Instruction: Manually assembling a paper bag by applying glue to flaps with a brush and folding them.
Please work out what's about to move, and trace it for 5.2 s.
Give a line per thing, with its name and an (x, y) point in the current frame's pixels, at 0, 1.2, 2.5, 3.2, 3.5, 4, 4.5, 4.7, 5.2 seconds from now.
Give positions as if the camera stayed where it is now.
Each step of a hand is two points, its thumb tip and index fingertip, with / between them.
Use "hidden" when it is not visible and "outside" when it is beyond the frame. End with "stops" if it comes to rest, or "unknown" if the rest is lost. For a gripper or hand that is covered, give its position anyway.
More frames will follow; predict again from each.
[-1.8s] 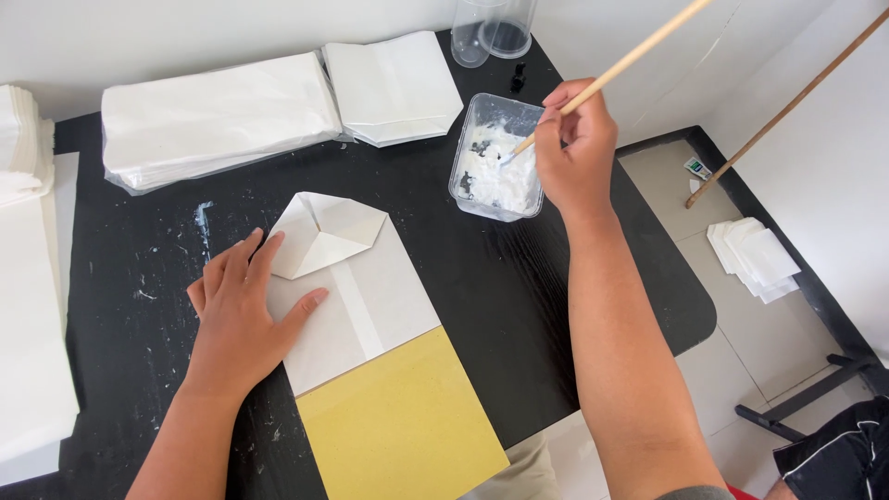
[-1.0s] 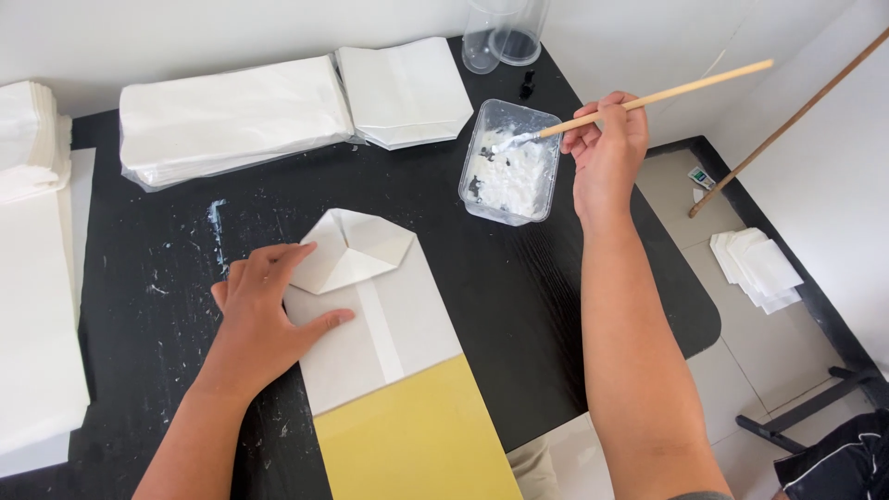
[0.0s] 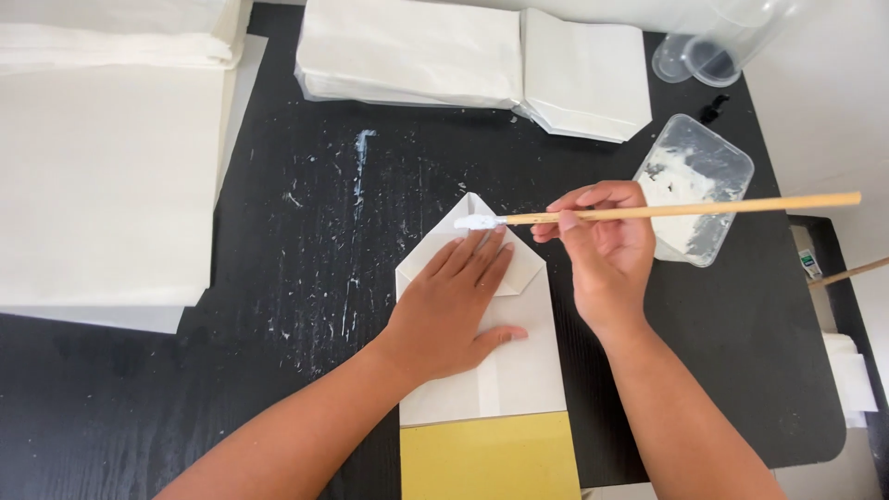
long wooden glue brush: (658, 211) (605, 235) (639, 227) (631, 216) (618, 229) (602, 235) (626, 221) (648, 230) (651, 201)
right hand: (562, 215)/(588, 204) (504, 243)/(522, 230) (532, 221)/(554, 210) (529, 217)/(547, 202) (516, 229)/(534, 216) (503, 240)/(517, 223) (525, 219)/(542, 205) (538, 216)/(558, 203) (552, 204)/(567, 200)

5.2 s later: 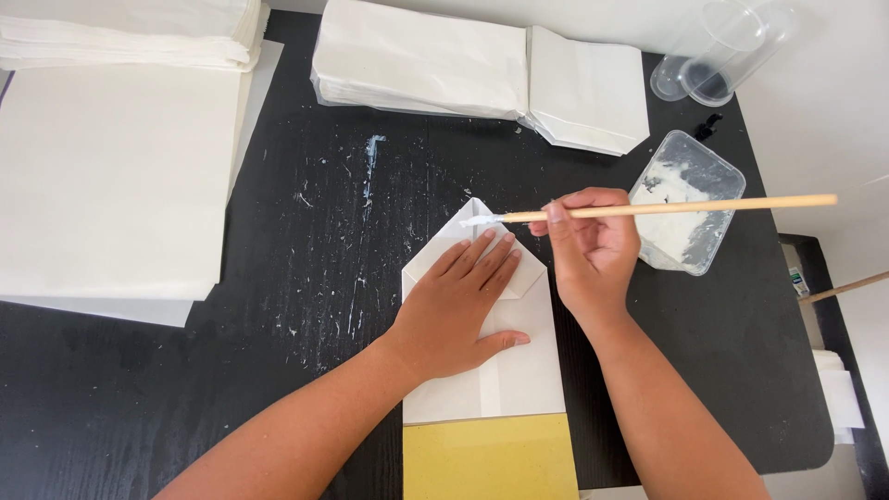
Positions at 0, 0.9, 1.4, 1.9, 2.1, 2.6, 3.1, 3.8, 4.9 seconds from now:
long wooden glue brush: (650, 208) (641, 222) (648, 217) (629, 218) (641, 234) (636, 252) (633, 257) (625, 270) (618, 273)
right hand: (556, 209)/(570, 205) (543, 215)/(558, 212) (554, 207)/(566, 207) (539, 207)/(551, 208) (542, 204)/(552, 210) (534, 213)/(541, 220) (527, 222)/(537, 222) (538, 234)/(541, 223) (533, 232)/(537, 218)

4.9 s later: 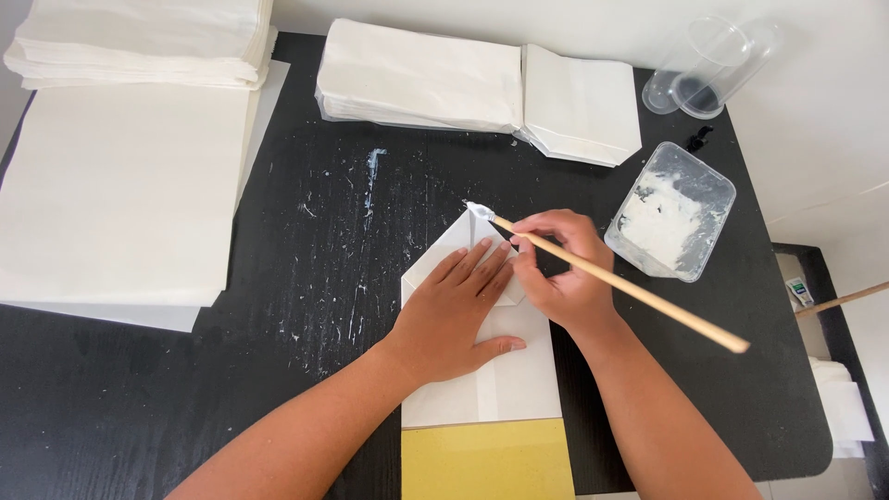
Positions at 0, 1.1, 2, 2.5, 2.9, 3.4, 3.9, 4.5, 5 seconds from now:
long wooden glue brush: (608, 278) (663, 228) (664, 236) (642, 233) (649, 232) (644, 233) (636, 230) (652, 229) (668, 227)
right hand: (526, 239)/(529, 225) (563, 212)/(592, 206) (576, 218)/(594, 215) (561, 223)/(581, 207) (572, 222)/(592, 205) (564, 225)/(580, 205) (557, 224)/(569, 204) (570, 228)/(580, 207) (580, 227)/(590, 209)

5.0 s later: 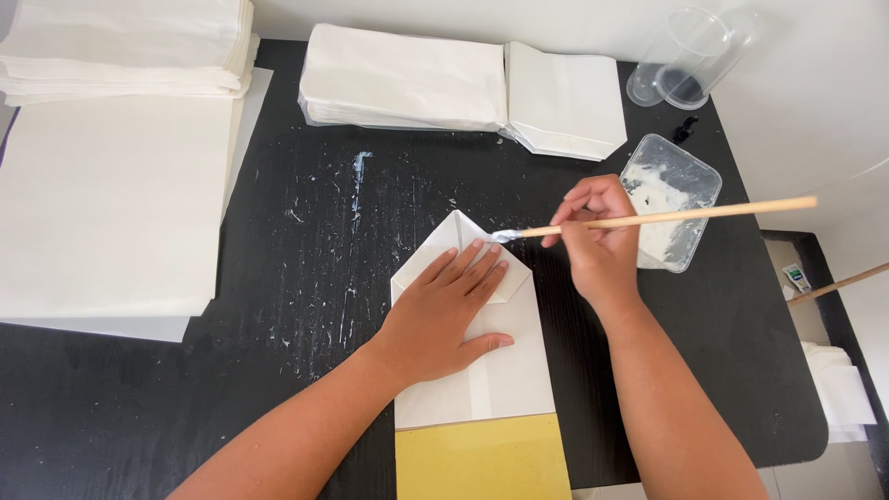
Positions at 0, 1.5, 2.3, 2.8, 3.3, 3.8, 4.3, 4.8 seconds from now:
long wooden glue brush: (653, 218) (625, 202) (642, 221) (592, 245) (587, 252) (788, 216) (827, 183) (754, 171)
right hand: (566, 222)/(575, 204) (556, 192)/(564, 184) (556, 218)/(560, 199) (509, 237)/(519, 216) (507, 233)/(513, 216) (694, 186)/(712, 187) (785, 171)/(793, 175) (726, 170)/(727, 159)

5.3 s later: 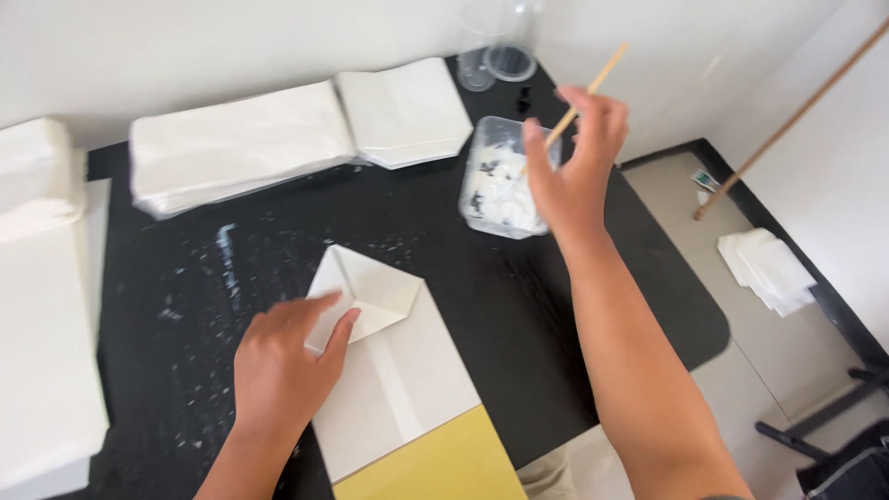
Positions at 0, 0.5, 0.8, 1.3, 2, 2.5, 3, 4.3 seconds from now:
long wooden glue brush: (569, 117) (547, 124) stops
white paper bag with yellow insert: (389, 386) (381, 381) (371, 375) (368, 378) stops
left hand: (353, 320)/(337, 296) (342, 318)/(310, 275) (334, 308)/(308, 267) (332, 309)/(311, 256) (337, 326)/(315, 262) (335, 326)/(316, 271) (337, 325)/(322, 280) (345, 323)/(344, 293)
right hand: (534, 124)/(555, 93) (344, 295)/(342, 238) (356, 268)/(354, 223) (363, 269)/(352, 232) (363, 324)/(348, 261) (362, 318)/(348, 254) (365, 315)/(352, 269) (364, 315)/(355, 288)

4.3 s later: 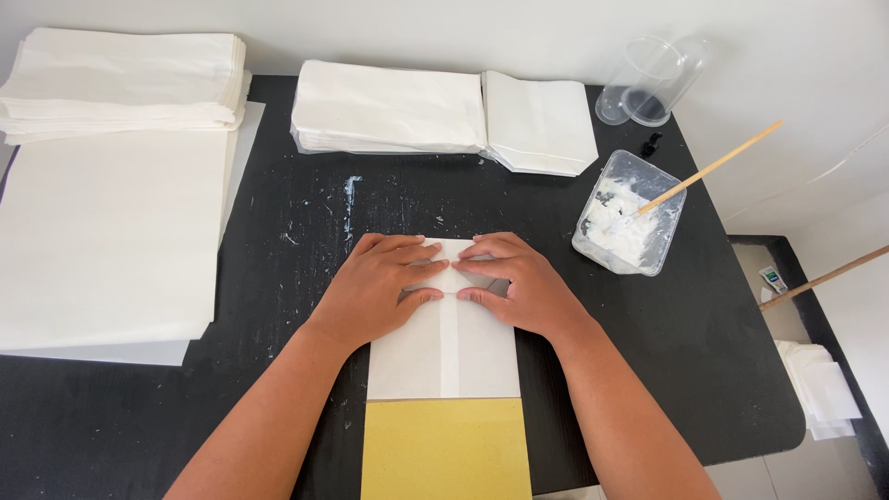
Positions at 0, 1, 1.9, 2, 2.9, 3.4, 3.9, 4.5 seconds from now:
left hand: (442, 296)/(445, 269) (433, 290)/(420, 251) (435, 298)/(438, 274) (432, 296)/(431, 271) (414, 280)/(408, 256) (433, 299)/(433, 266) (418, 280)/(410, 248) (433, 302)/(433, 275)
right hand: (460, 295)/(457, 268) (468, 292)/(475, 258) (463, 295)/(454, 276) (471, 282)/(467, 275) (464, 291)/(467, 257) (462, 290)/(451, 270) (464, 286)/(463, 258) (465, 282)/(448, 271)

